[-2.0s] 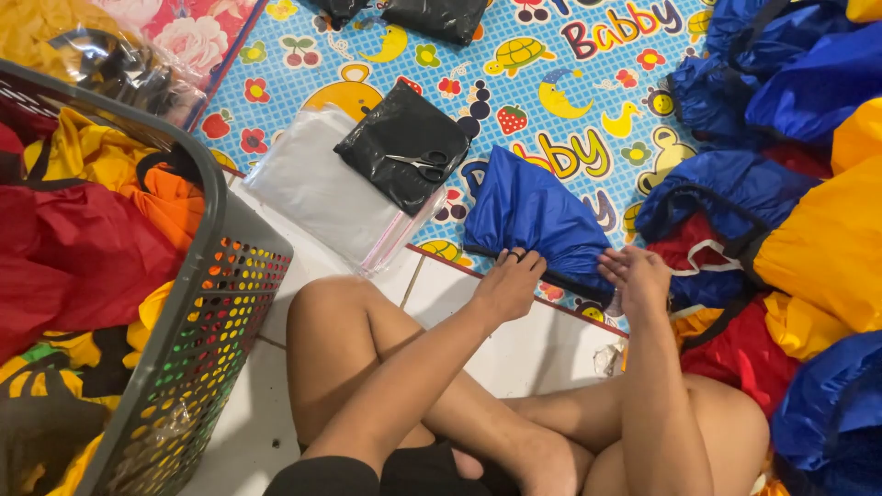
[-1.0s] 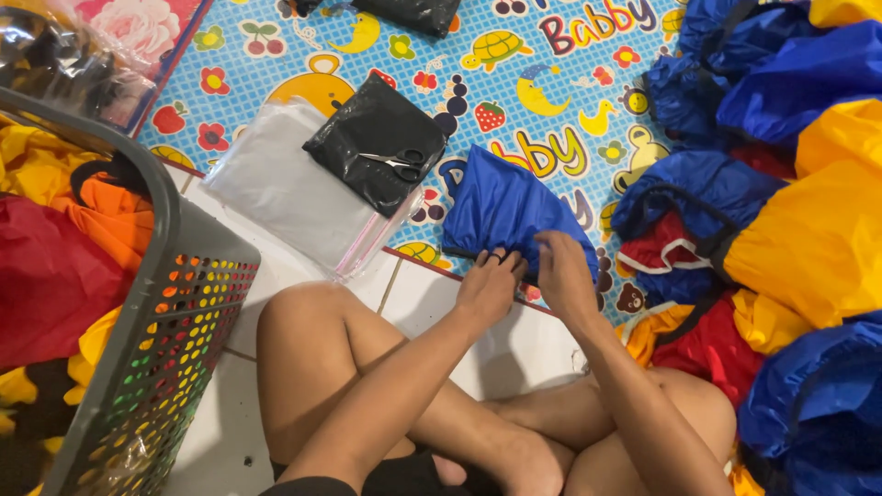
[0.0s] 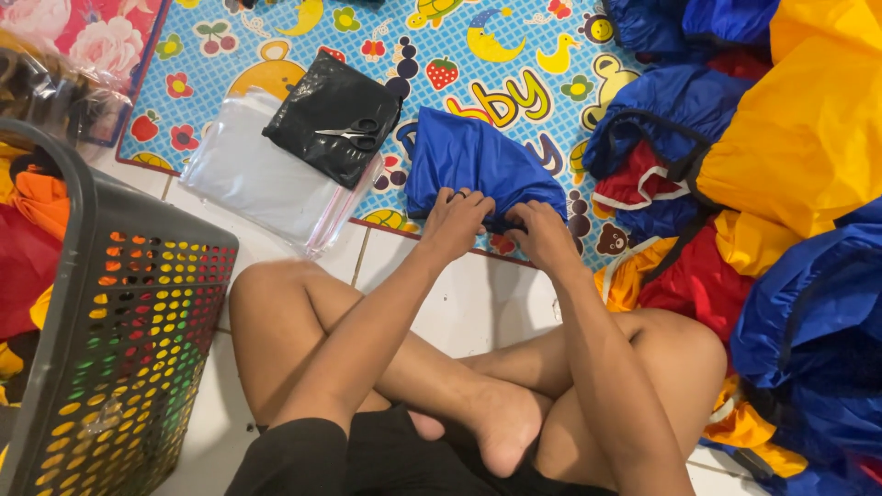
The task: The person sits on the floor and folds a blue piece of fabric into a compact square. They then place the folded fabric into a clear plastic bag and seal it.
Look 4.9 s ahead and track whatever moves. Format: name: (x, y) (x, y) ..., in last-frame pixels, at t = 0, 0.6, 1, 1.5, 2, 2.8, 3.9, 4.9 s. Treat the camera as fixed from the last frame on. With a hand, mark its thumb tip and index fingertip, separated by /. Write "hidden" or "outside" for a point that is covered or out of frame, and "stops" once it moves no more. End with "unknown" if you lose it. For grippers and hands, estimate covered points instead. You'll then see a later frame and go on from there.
blue fabric cover with black trim: (481, 167) (475, 168) (472, 161) (485, 161) (479, 165) (475, 160) (473, 151) (472, 151)
left hand: (492, 228)/(486, 211) (489, 220)/(491, 207) (483, 218)/(487, 203) (445, 210)/(452, 188) (421, 210)/(437, 196) (409, 188)/(418, 179) (413, 186)/(416, 170) (403, 187)/(412, 176)
right hand: (512, 235)/(509, 220) (520, 220)/(518, 218) (516, 225)/(513, 215) (535, 219)/(531, 214) (533, 222)/(528, 214) (541, 222)/(531, 214) (536, 215)/(535, 214) (531, 217)/(532, 215)

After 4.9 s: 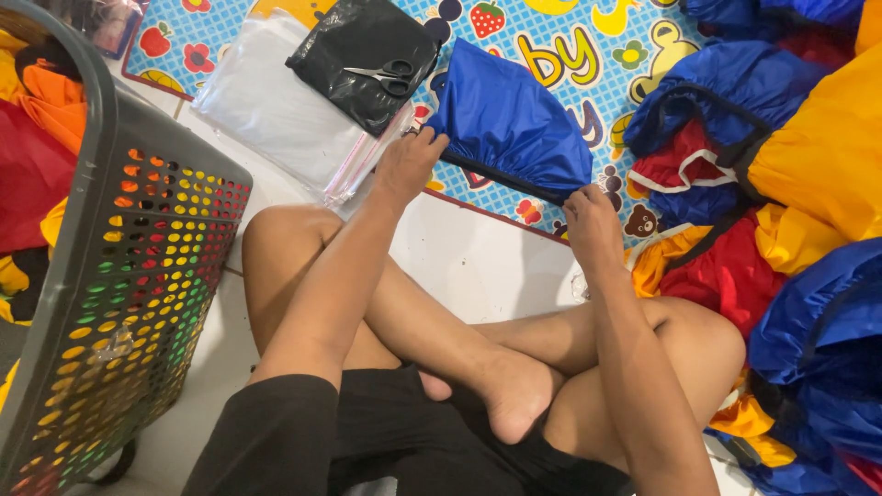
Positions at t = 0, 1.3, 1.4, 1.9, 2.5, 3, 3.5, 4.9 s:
blue fabric cover with black trim: (510, 125) (493, 120) (506, 128) (557, 160) (553, 155) (563, 152) (561, 141) (561, 139)
left hand: (427, 157)/(440, 145) (512, 208)/(555, 188) (509, 209)/(539, 206) (487, 208)/(501, 220) (462, 209)/(483, 213) (483, 222)/(504, 184) (514, 190)/(504, 185) (506, 156)/(498, 170)
right hand: (565, 206)/(565, 205) (477, 73)/(445, 64) (483, 74)/(486, 61) (586, 122)/(590, 126) (504, 254)/(516, 204) (531, 216)/(531, 195) (527, 184)/(541, 155) (521, 162)/(531, 151)

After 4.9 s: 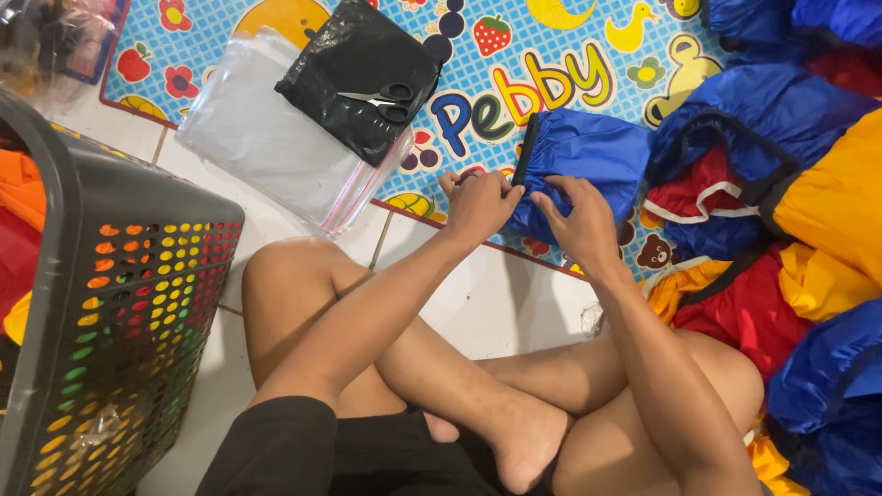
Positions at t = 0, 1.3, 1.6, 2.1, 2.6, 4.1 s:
left hand: (519, 185)/(509, 199) (517, 182)/(512, 171) (542, 248)/(544, 180) (536, 250)/(550, 183) (547, 239)/(545, 185) (539, 246)/(543, 186)
right hand: (535, 192)/(545, 179) (537, 191)/(536, 187) (536, 192)/(533, 186) (562, 222)/(549, 221) (567, 260)/(577, 250) (599, 243)/(598, 235)

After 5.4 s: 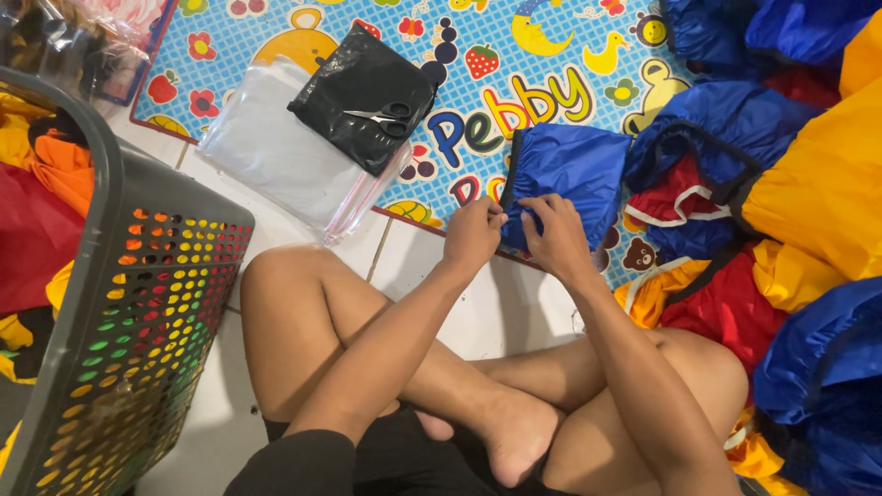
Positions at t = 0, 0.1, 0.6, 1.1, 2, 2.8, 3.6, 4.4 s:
blue fabric cover with black trim: (565, 180) (565, 180) (561, 182) (552, 194) (529, 210) (518, 232) (529, 243) (541, 222)
left hand: (505, 216)/(499, 213) (509, 219)/(498, 209) (492, 228)/(503, 218) (480, 225)/(495, 218) (480, 198)/(470, 219) (496, 194)/(469, 199) (523, 215)/(527, 183) (524, 206)/(517, 172)
right hand: (524, 217)/(521, 204) (528, 209)/(532, 198) (521, 205)/(512, 203) (526, 216)/(511, 196) (521, 242)/(528, 224) (521, 201)/(520, 203) (556, 193)/(546, 198) (566, 236)/(590, 247)

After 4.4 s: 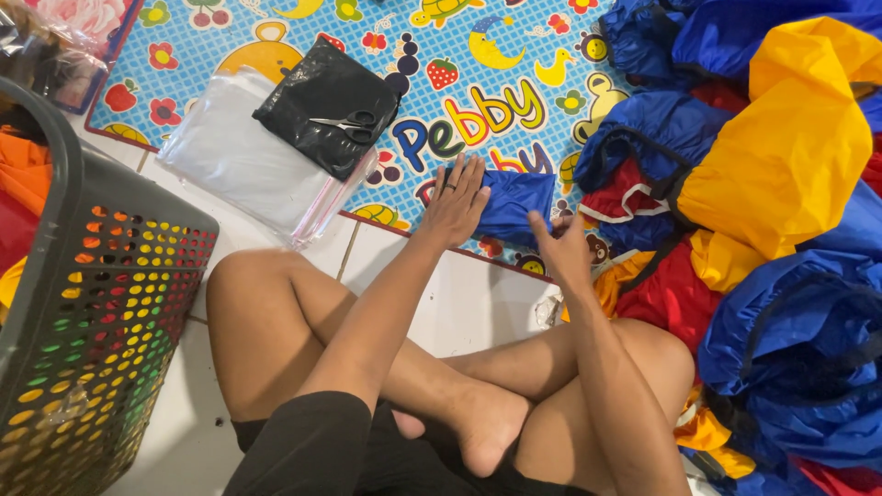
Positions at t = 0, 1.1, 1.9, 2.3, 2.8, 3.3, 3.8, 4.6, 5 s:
blue fabric cover with black trim: (507, 205) (504, 186) (504, 176) (500, 190) (484, 203) (483, 206) (487, 215) (492, 209) (479, 203)
left hand: (490, 189)/(482, 159) (468, 209)/(465, 207) (454, 226)/(487, 204) (451, 236)/(479, 201) (465, 216)/(466, 213) (470, 200)/(476, 191) (470, 186)/(464, 185) (491, 190)/(496, 171) (506, 244)/(495, 180)
right hand: (530, 216)/(553, 228) (503, 234)/(494, 216) (481, 249)/(488, 219) (486, 242)/(493, 214) (489, 234)/(500, 211) (495, 219)/(511, 207) (508, 200)/(514, 197) (505, 192)/(516, 197) (550, 185)/(546, 189)

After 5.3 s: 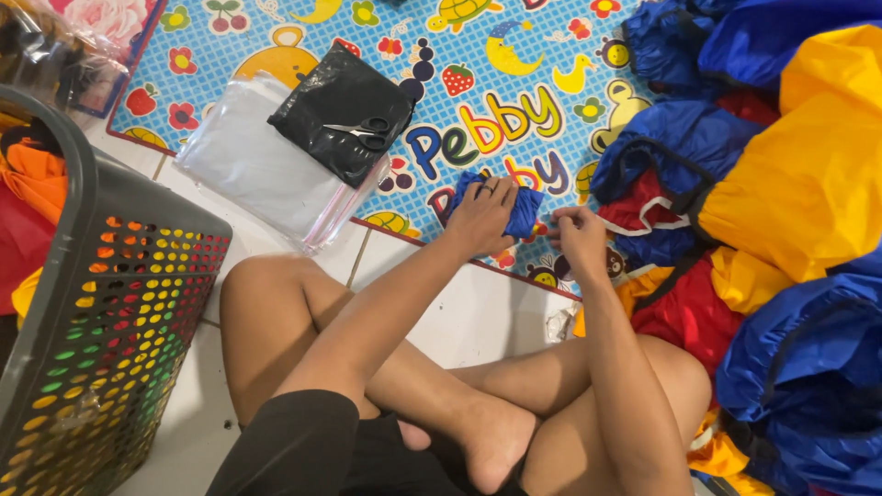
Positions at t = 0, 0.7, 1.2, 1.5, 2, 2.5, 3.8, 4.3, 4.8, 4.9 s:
blue fabric cover with black trim: (496, 207) (505, 250) (503, 273) (523, 281) (493, 235) (548, 241) (524, 260) (498, 292) (500, 273) (504, 275)
left hand: (513, 243)/(515, 186) (510, 238)/(508, 237) (524, 251)/(509, 250) (541, 259)/(522, 262) (477, 206)/(481, 205) (500, 220)/(501, 221) (466, 203)/(477, 224) (504, 301)/(491, 287) (510, 279)/(499, 264) (515, 280)/(505, 262)
right hand: (565, 219)/(556, 214) (537, 209)/(532, 214) (546, 222)/(539, 237) (583, 230)/(567, 253) (529, 228)/(521, 220) (590, 215)/(583, 240) (568, 227)/(564, 239) (508, 263)/(518, 246) (553, 250)/(550, 255) (568, 242)/(560, 251)

